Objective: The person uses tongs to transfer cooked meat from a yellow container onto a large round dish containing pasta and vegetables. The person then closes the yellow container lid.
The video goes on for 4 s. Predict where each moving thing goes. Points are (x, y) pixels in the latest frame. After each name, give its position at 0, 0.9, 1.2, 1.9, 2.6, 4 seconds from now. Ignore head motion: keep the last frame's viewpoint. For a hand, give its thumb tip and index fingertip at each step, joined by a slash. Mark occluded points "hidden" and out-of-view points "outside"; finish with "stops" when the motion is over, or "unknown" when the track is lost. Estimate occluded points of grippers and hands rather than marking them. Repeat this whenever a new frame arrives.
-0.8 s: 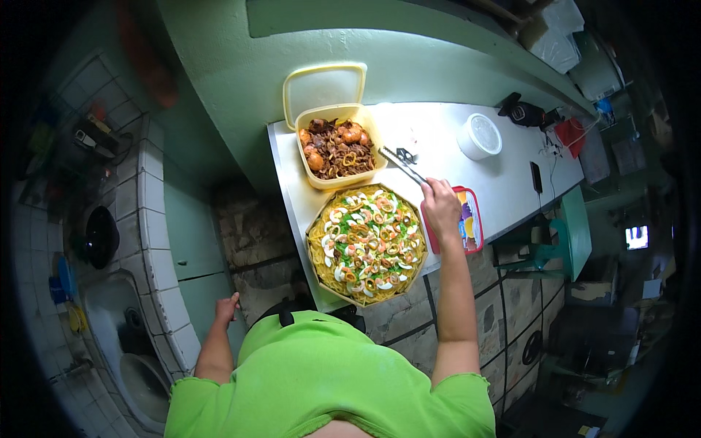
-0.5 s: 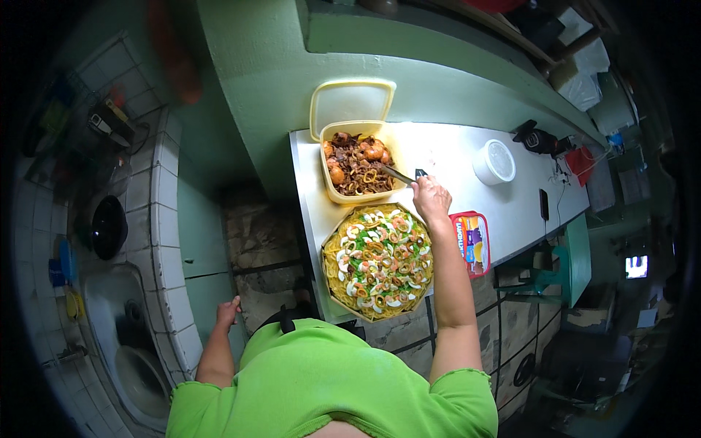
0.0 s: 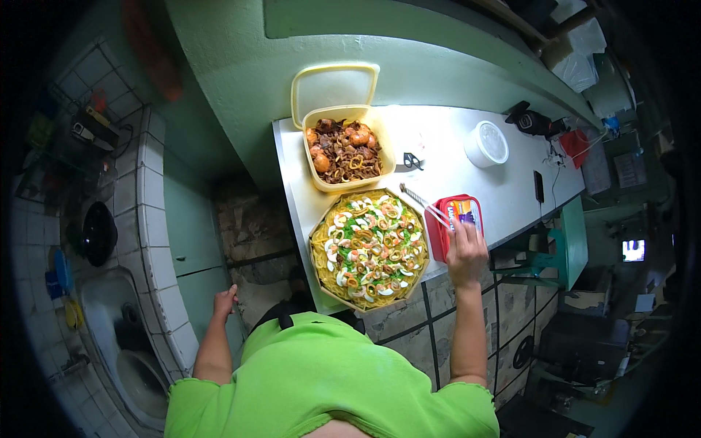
metal tongs: (427, 207) (442, 249) (465, 235) (415, 244) (453, 236) (424, 211)
yellow container lid: (334, 87) (334, 87) (334, 87) (334, 87) (341, 85) (356, 123)
left hand: (235, 285)/(234, 301) (278, 334)/(280, 348) (273, 314)/(272, 329) (317, 54)/(316, 38) (324, 74)/(322, 61) (339, 152)/(341, 143)
right hand: (450, 229)/(454, 220) (460, 258)/(461, 248) (482, 254)/(482, 247) (433, 261)/(435, 254) (469, 262)/(468, 256) (450, 228)/(447, 222)

